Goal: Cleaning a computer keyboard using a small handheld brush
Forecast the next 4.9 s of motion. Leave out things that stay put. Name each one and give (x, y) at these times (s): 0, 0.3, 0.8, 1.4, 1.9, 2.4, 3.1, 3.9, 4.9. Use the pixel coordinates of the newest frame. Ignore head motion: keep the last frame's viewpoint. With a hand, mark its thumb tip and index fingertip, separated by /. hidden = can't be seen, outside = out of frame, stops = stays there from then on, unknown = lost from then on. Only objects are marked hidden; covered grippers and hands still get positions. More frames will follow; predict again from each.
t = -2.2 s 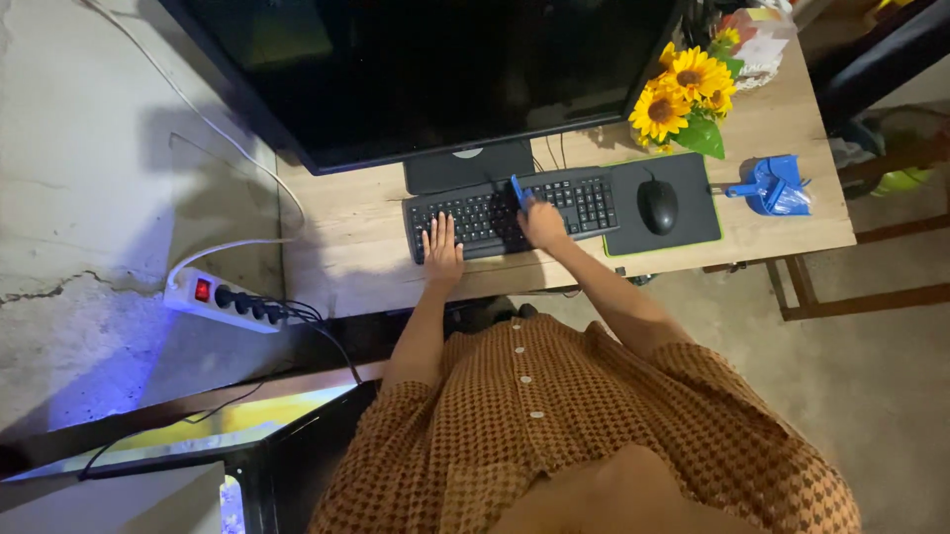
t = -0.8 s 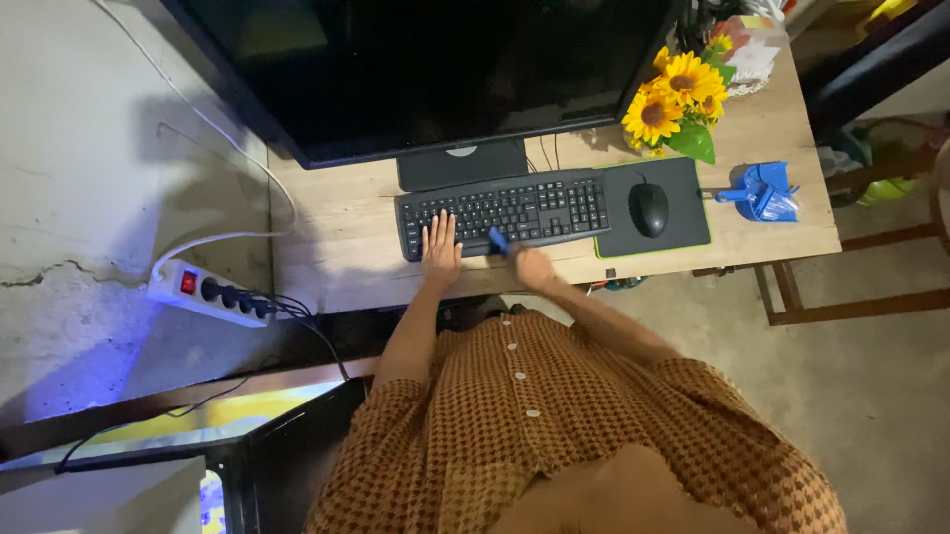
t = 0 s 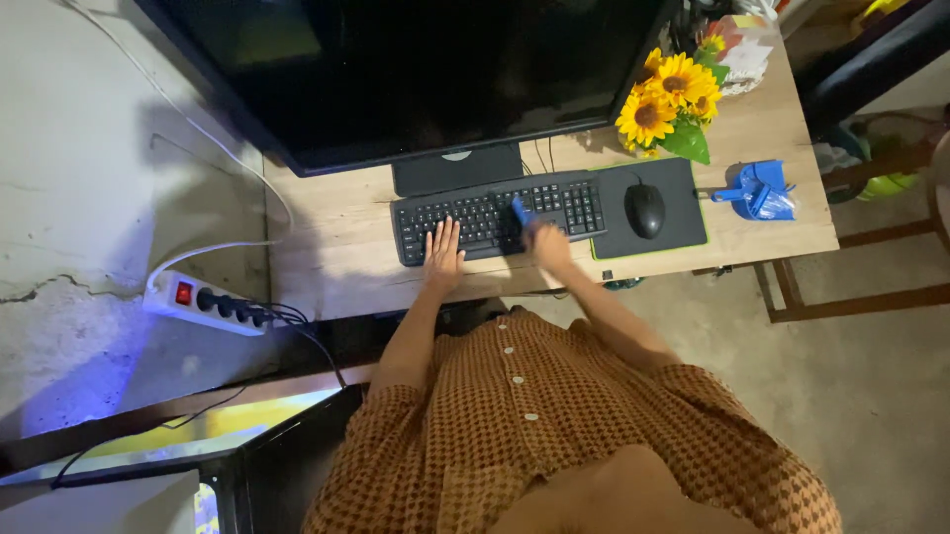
small blue hand brush: (522, 214) (515, 228) (540, 209) (539, 219) (551, 198) (558, 193) (557, 205) (429, 185) (475, 229)
left hand: (467, 250)/(460, 218) (469, 251)/(463, 219) (486, 245)/(483, 213) (488, 251)/(487, 218) (489, 252)/(490, 219) (491, 251)/(492, 218) (498, 245)/(500, 212) (450, 240)/(435, 212) (460, 243)/(446, 215)
right hand: (530, 237)/(536, 242) (528, 246)/(533, 253) (542, 231)/(551, 238) (546, 239)/(553, 241) (551, 218)/(560, 219) (551, 217)/(562, 220) (559, 227)/(569, 227) (446, 188)/(451, 187) (494, 232)/(498, 230)

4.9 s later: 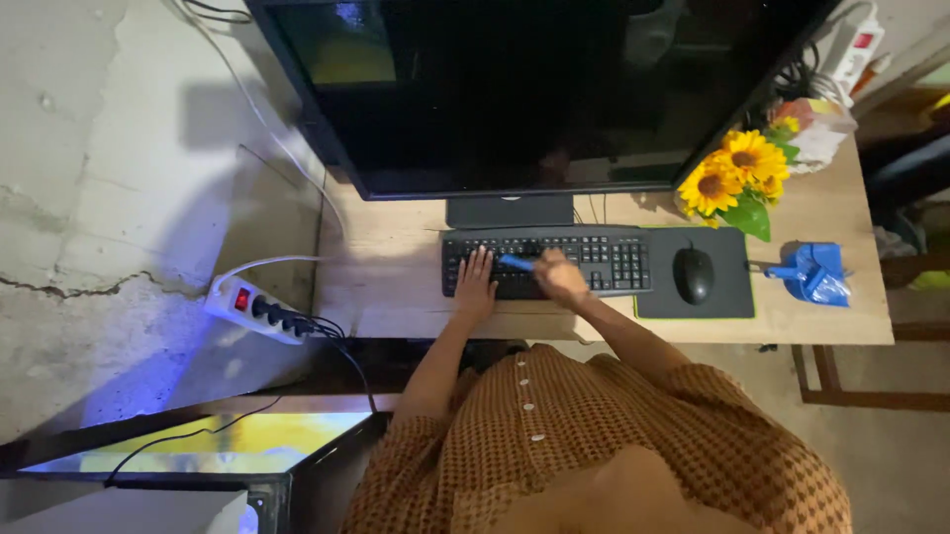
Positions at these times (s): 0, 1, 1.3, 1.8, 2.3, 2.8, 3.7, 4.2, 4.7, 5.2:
small blue hand brush: (517, 264) (572, 215) (562, 210) (602, 229) (649, 253) (648, 271) (636, 291) (645, 268) (611, 273) (632, 283)
left hand: (500, 276)/(492, 247) (535, 238)/(538, 207) (536, 234)/(537, 206) (549, 265)/(550, 233) (555, 298)/(561, 263) (543, 302)/(551, 266) (561, 303)/(576, 270) (557, 302)/(573, 269) (549, 300)/(563, 264) (584, 302)/(603, 271)
right hand: (535, 269)/(539, 268) (568, 232)/(572, 227) (559, 221)/(564, 218) (596, 252)/(600, 250) (637, 271)/(643, 272) (634, 290)/(639, 291) (634, 313)/(632, 312) (634, 284)/(639, 288) (618, 295)/(619, 288) (633, 303)/(632, 302)

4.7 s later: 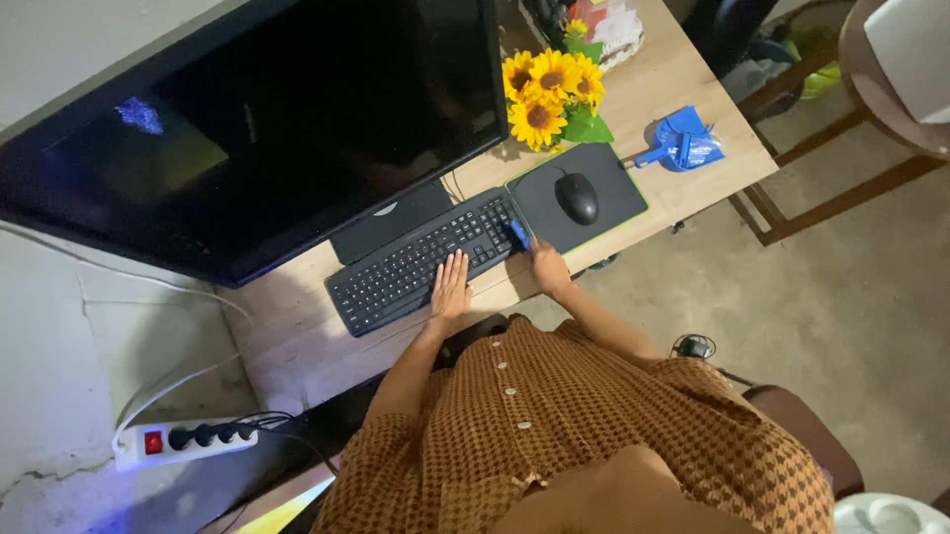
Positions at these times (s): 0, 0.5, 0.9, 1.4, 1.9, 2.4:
small blue hand brush: (521, 234) (541, 235) (545, 247) (547, 247) (563, 240) (615, 222)
left hand: (473, 288)/(467, 251) (504, 275)/(505, 239) (527, 272)/(534, 237) (532, 272)/(535, 245) (539, 270)/(547, 238) (567, 252)/(576, 217)
right hand: (536, 250)/(535, 244) (550, 253)/(549, 252) (561, 262)/(562, 261) (559, 265)/(562, 262) (573, 261)/(575, 256) (612, 242)/(618, 237)

